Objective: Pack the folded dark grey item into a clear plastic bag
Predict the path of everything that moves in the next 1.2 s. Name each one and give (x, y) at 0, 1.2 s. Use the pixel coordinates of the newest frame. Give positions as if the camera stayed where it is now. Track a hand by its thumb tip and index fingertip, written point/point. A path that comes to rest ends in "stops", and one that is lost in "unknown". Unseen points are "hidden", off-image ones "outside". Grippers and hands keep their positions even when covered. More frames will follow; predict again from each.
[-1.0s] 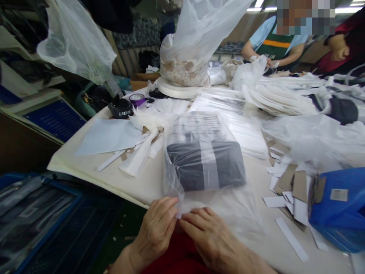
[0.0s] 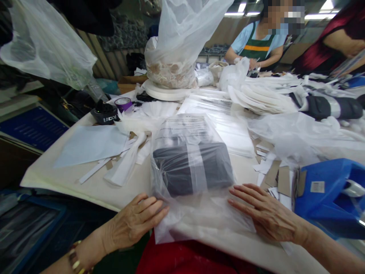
left hand: (150, 216)/(167, 212) (152, 204)/(159, 204)
right hand: (254, 216)/(228, 202) (243, 204)/(232, 201)

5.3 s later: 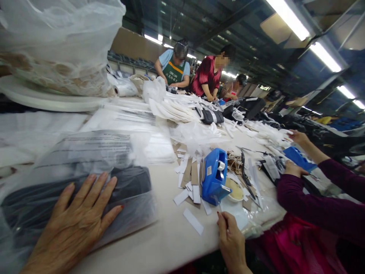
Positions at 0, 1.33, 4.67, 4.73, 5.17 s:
clear plastic bag containing folded dark grey item: hidden (91, 185) (73, 198) (69, 193) (68, 189)
right hand: (220, 217)/(218, 216) (137, 188)/(147, 181) (77, 256)/(84, 266) (41, 259)/(54, 270) (17, 232)/(25, 237)

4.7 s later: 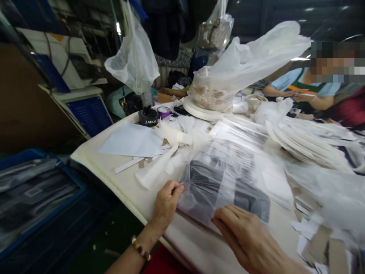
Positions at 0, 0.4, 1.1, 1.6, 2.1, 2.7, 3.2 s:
clear plastic bag containing folded dark grey item: (227, 183) (221, 178) (223, 181) (229, 194) (229, 191) (243, 184) (234, 223)
left hand: (183, 186)/(180, 195) (180, 186)/(180, 194) (178, 184)/(178, 194) (179, 183)/(176, 191) (202, 173)/(193, 177) (209, 177)/(203, 165) (200, 174)/(201, 165)
right hand: (220, 219)/(220, 231) (192, 183)/(192, 189) (198, 181)/(206, 181) (180, 223)/(176, 217) (268, 204)/(253, 195) (290, 220)/(276, 201) (289, 223)/(286, 208)

